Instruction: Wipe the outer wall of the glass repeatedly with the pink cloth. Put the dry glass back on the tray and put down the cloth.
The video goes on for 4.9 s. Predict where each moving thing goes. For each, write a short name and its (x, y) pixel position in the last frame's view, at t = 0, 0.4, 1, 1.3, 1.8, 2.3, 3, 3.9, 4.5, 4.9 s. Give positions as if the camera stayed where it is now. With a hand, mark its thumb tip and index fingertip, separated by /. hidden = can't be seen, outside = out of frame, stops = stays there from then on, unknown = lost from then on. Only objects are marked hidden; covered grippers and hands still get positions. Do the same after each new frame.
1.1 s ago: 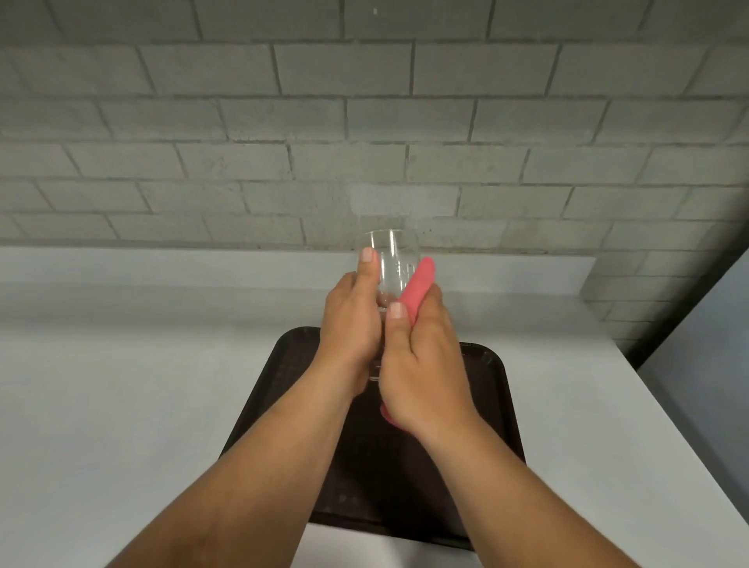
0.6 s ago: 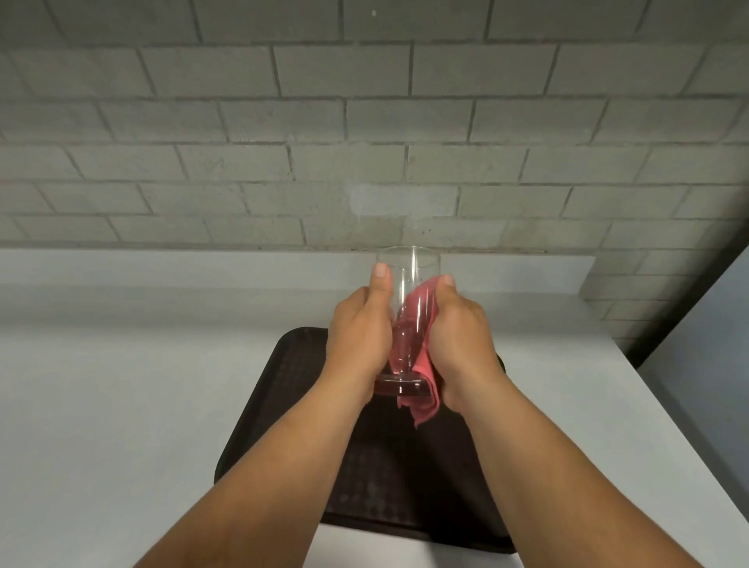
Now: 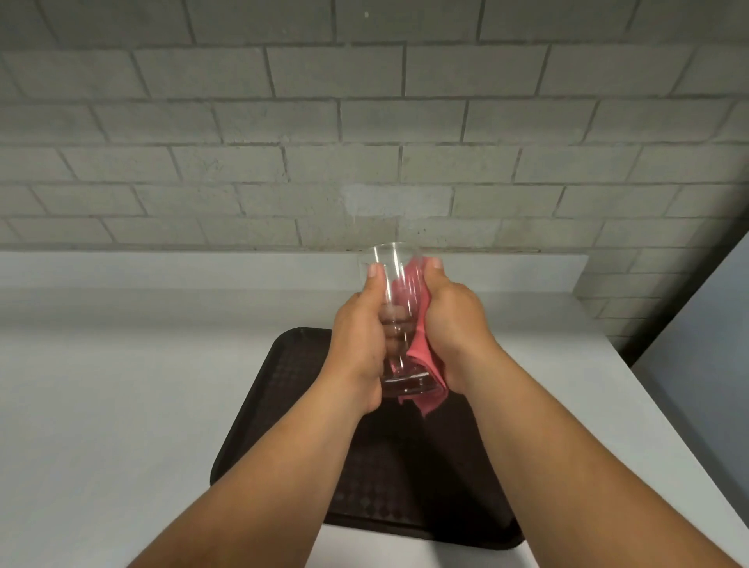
clear drinking glass: (400, 319) (376, 294) (394, 315) (373, 301) (380, 304) (382, 292) (352, 354) (359, 393) stops
pink cloth: (423, 342) (407, 361) (416, 336) (401, 363) (409, 267) (400, 367) (493, 372) (554, 467) (586, 465) (643, 514)
left hand: (376, 265)/(416, 302) (340, 249)/(378, 281) (378, 257)/(402, 295) (353, 249)/(372, 283) (381, 249)/(411, 281) (373, 249)/(378, 276) (366, 326)/(347, 309) (364, 408)/(331, 373) (580, 433)/(565, 438) (608, 445)/(622, 417)
right hand: (433, 258)/(390, 294) (428, 281)/(383, 318) (419, 248)/(391, 291) (411, 280)/(376, 321) (395, 262)/(404, 255) (420, 298)/(375, 316) (511, 325)/(493, 358) (572, 430)/(576, 423) (626, 466)/(629, 430) (652, 506)/(653, 490)

